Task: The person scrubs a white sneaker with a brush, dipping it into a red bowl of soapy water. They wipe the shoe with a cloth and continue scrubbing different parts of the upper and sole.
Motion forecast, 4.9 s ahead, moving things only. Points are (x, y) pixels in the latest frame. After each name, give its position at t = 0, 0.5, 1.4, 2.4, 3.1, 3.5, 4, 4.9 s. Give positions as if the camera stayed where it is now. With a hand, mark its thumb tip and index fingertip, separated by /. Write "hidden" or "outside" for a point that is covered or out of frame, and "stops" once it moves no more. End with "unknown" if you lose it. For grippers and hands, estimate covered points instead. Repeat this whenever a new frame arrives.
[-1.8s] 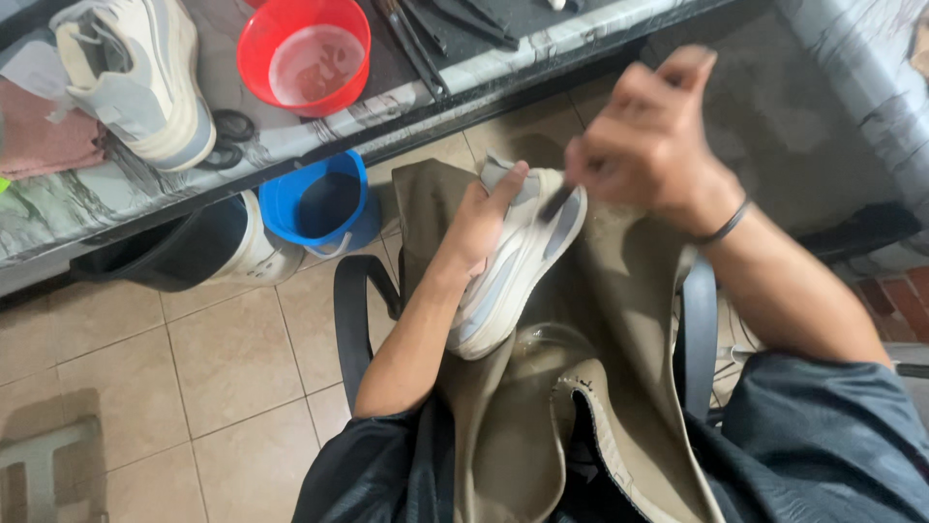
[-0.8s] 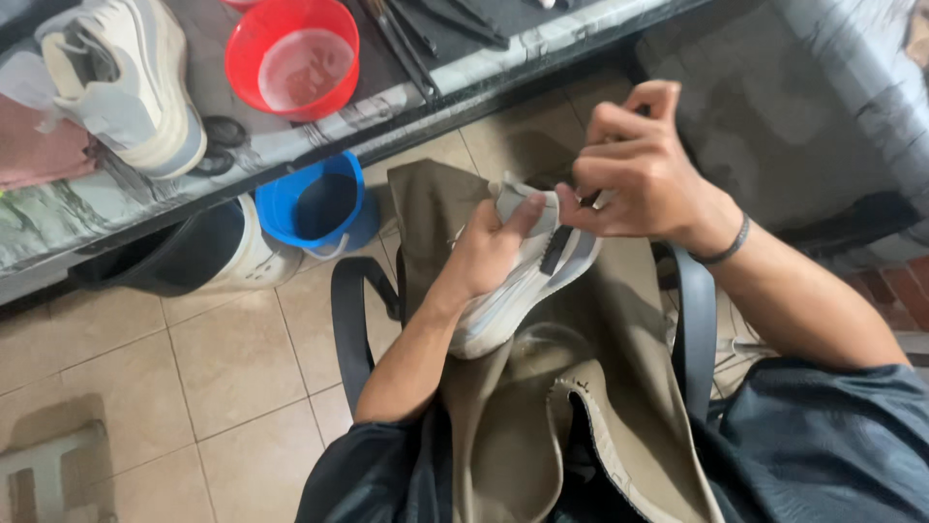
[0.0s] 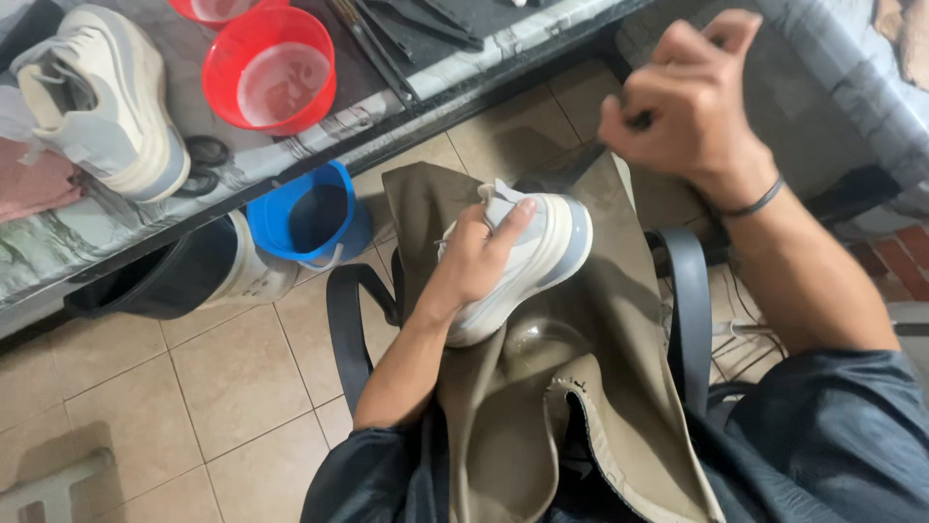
white and grey sneaker: (520, 261) (551, 265) (577, 272) (572, 265) stops
black scrubbing brush: (613, 139) (645, 197) (704, 234) (654, 256) (665, 226) (684, 215) (693, 212) (718, 242)
left hand: (529, 203)/(506, 247) (575, 207)/(545, 240) (614, 222)/(576, 252) (635, 212)/(577, 247) (618, 195)/(609, 228) (621, 199)/(583, 233) (619, 203)/(589, 236) (594, 213)/(578, 235)
right hand: (617, 94)/(646, 121) (638, 163)/(667, 192) (711, 202)/(733, 239) (650, 216)/(678, 257) (671, 189)/(686, 229) (698, 175)/(717, 212) (702, 174)/(726, 205) (742, 206)/(756, 250)

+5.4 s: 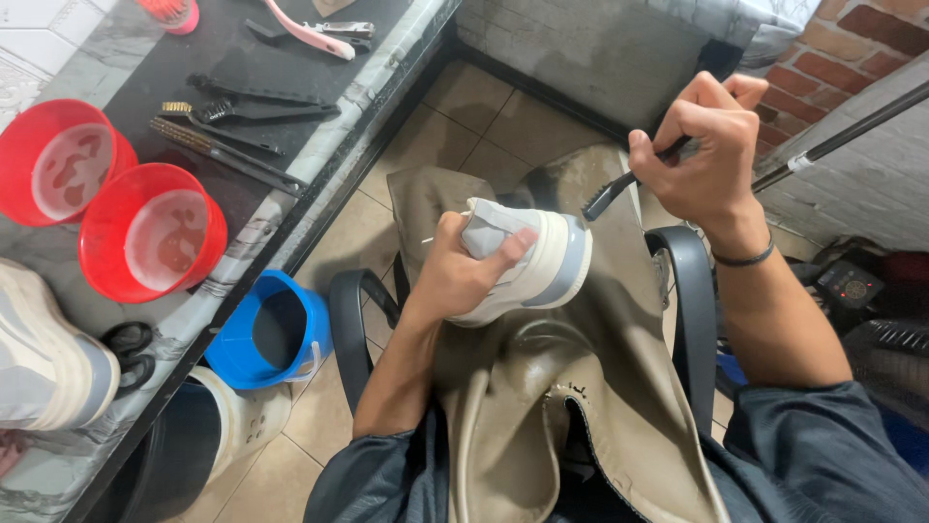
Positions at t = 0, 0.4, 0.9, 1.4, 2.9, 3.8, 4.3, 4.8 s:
white and grey sneaker: (517, 261) (512, 256) (512, 256) (520, 261) (510, 256) (506, 253) (501, 250) (496, 249)
black scrubbing brush: (642, 171) (610, 200) (612, 200) (621, 189) (592, 243) (589, 247) (622, 141) (619, 202)
left hand: (532, 232)/(503, 261) (535, 249)/(502, 269) (541, 258)/(498, 274) (549, 270)/(485, 276) (537, 251)/(492, 279) (532, 253)/(492, 283) (511, 238)/(484, 262) (490, 240)/(473, 258)
right hand: (635, 134)/(670, 165) (607, 153)/(637, 189) (607, 157)/(634, 189) (619, 136)/(652, 172) (571, 202)/(623, 231) (572, 212)/(619, 237) (616, 97)/(659, 129) (596, 169)/(642, 191)

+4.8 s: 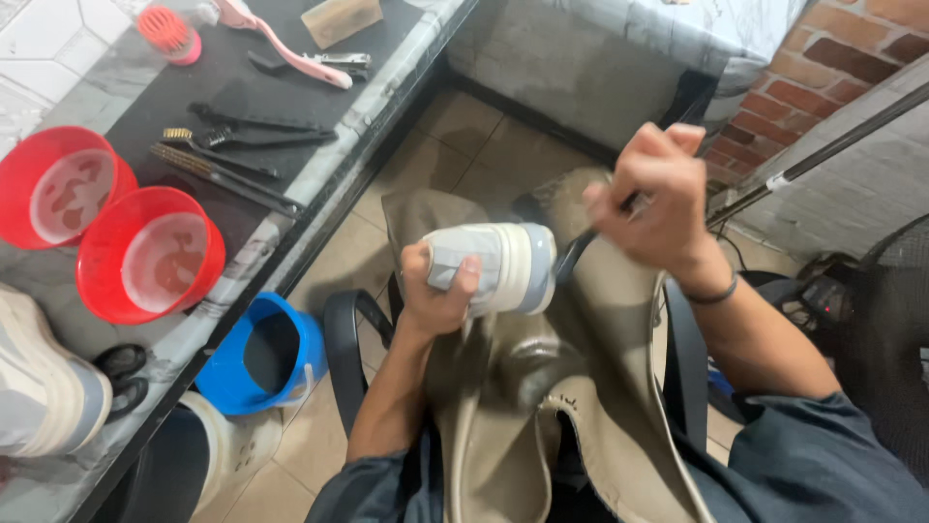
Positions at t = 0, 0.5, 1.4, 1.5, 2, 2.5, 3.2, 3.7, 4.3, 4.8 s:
white and grey sneaker: (489, 267) (489, 260) (496, 269) (495, 266) (499, 273) (482, 264) (516, 264) (544, 252) (527, 259) (522, 284)
black scrubbing brush: (605, 221) (615, 181) (610, 219) (622, 167) (595, 212) (208, 176) (439, 107) (666, 212) (670, 235) (662, 215)
left hand: (483, 258)/(468, 276) (473, 257)/(458, 270) (486, 258)/(469, 270) (473, 265)/(447, 257) (476, 263)/(451, 260) (480, 255)/(481, 264) (525, 262)/(521, 253) (559, 242)/(518, 257) (524, 257)/(481, 232) (510, 281)/(475, 245)
right hand: (583, 190)/(627, 210) (610, 150)/(639, 180) (596, 180)/(631, 206) (622, 130)/(640, 157) (589, 169)/(622, 198) (240, 163)/(210, 161) (478, 100)/(446, 97) (651, 209)/(668, 209) (673, 198)/(701, 235) (667, 179)/(690, 209)

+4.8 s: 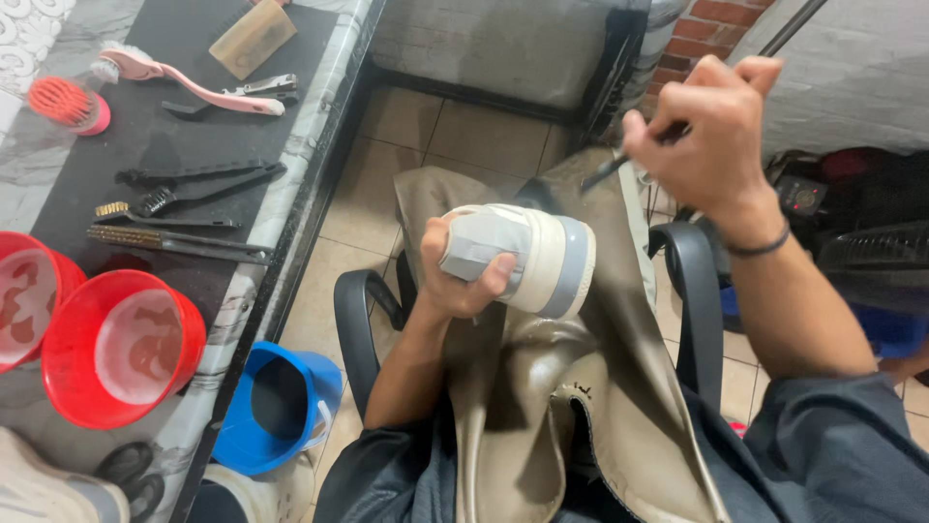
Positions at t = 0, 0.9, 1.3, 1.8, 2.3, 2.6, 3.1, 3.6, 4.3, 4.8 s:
white and grey sneaker: (518, 259) (486, 239) (494, 242) (499, 243) (512, 245) (510, 245) (518, 253) (522, 258) (530, 268) (526, 260)
black scrubbing brush: (636, 153) (624, 142) (624, 168) (719, 98) (713, 148) (679, 137) (665, 181) (651, 197) (644, 197) (632, 214)
left hand: (505, 259)/(461, 233) (501, 236)/(474, 228) (508, 239)/(481, 233) (511, 240)/(485, 236) (518, 240)/(492, 240) (519, 240)/(492, 243) (520, 247)/(494, 255) (527, 263)/(494, 252) stops
right hand: (631, 116)/(662, 139) (624, 138)/(635, 173) (603, 179)/(607, 184) (675, 112)/(688, 113) (722, 165)/(711, 167) (689, 148)/(675, 129) (647, 152)/(668, 179) (644, 158)/(677, 186) (631, 172)/(650, 198) (612, 183)/(640, 215)

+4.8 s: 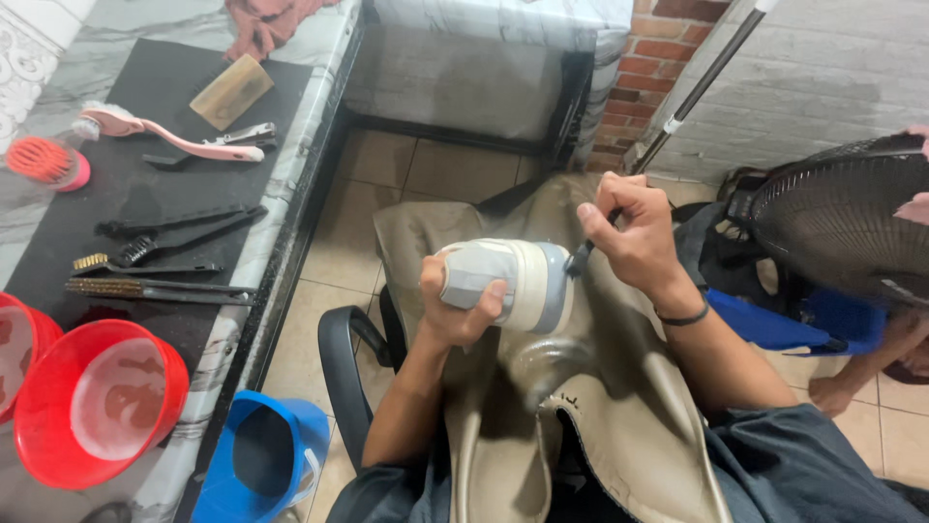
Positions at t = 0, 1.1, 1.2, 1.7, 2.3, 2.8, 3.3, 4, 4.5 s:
black scrubbing brush: (598, 232) (607, 222) (599, 212) (612, 219) (598, 209) (596, 221) (601, 212) stops
right hand: (576, 206)/(605, 233) (582, 202)/(606, 227) (580, 191)/(607, 214) (595, 191)/(618, 219) (581, 188)/(604, 210) (578, 199)/(599, 220) (580, 189)/(598, 215) (575, 185)/(597, 210) (582, 193)/(601, 213)

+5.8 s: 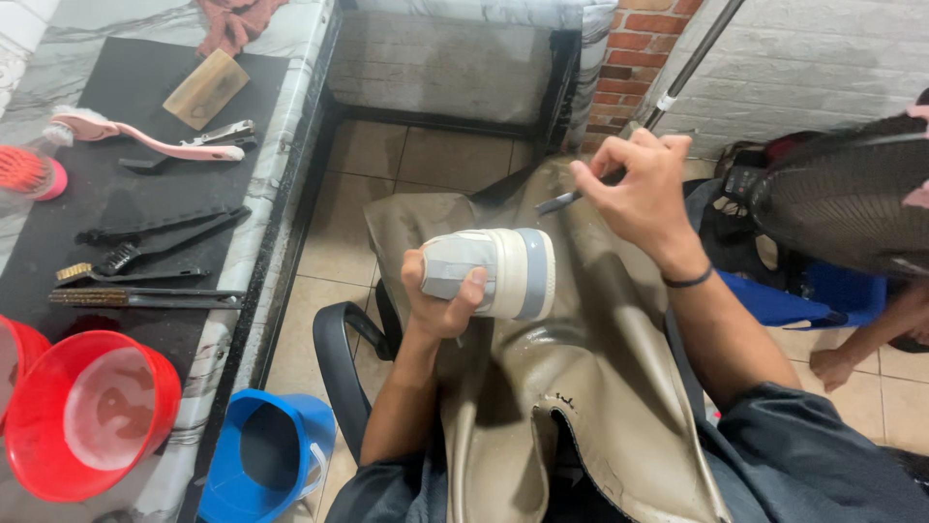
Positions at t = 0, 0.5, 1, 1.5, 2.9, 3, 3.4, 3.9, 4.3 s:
white and grey sneaker: (488, 272) (491, 271) (489, 273) (480, 262) (410, 414) (415, 440) (435, 482) (465, 509) (462, 505)
black scrubbing brush: (591, 186) (588, 220) (585, 194) (576, 210) (330, 289) (313, 316) (291, 418) (256, 487) hidden
left hand: (499, 266)/(477, 264) (489, 266)/(471, 278) (496, 269)/(463, 262) (485, 267)/(454, 262) (400, 420)/(414, 426) (407, 443)/(420, 445) (421, 496)/(430, 491) (480, 509)/outside (484, 508)/outside
right hand: (568, 166)/(596, 179) (561, 196)/(580, 214) (557, 173)/(583, 191) (549, 186)/(571, 203) (307, 283)/(332, 285) (292, 315)/(318, 317) (299, 403)/(293, 435) (261, 459)/(255, 494) outside

